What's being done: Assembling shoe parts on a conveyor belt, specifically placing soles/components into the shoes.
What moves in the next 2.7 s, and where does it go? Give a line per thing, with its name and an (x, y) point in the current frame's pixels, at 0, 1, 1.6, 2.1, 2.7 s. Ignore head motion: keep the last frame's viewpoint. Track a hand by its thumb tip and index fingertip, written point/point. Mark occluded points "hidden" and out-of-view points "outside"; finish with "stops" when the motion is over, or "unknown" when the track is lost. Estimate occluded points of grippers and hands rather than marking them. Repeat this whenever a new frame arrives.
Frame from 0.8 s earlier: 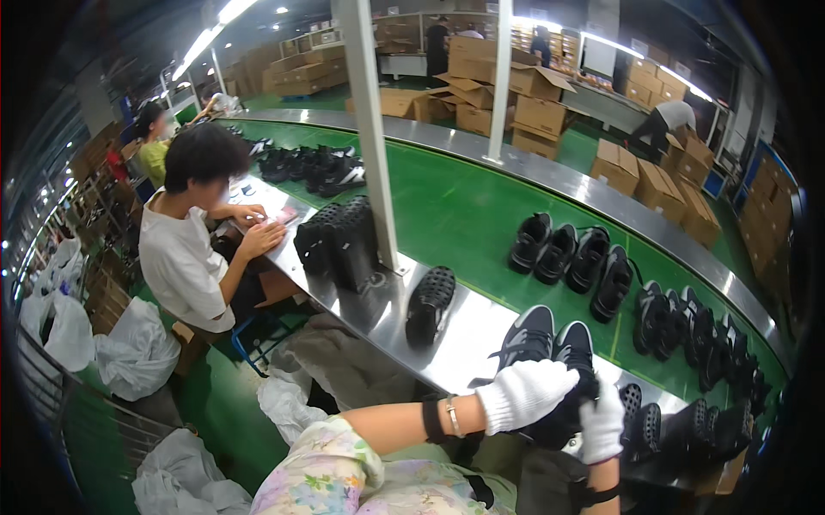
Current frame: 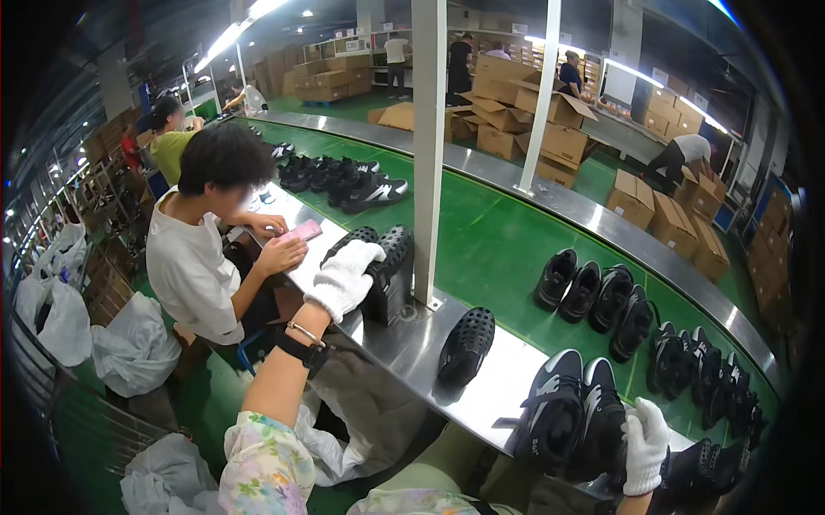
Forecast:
stack of black perforated insoles: (351, 252) (350, 254) (328, 287) (328, 320) (406, 348)
left hand: (367, 276)/(379, 254) (356, 278)/(322, 256) (339, 310)/(297, 291) (343, 347)/(295, 330) (416, 381)/(367, 349)
right hand: (633, 421)/(641, 401) (655, 442)/(657, 431) (607, 439)/(613, 423) (608, 445)/(614, 428) (604, 448)/(611, 430)

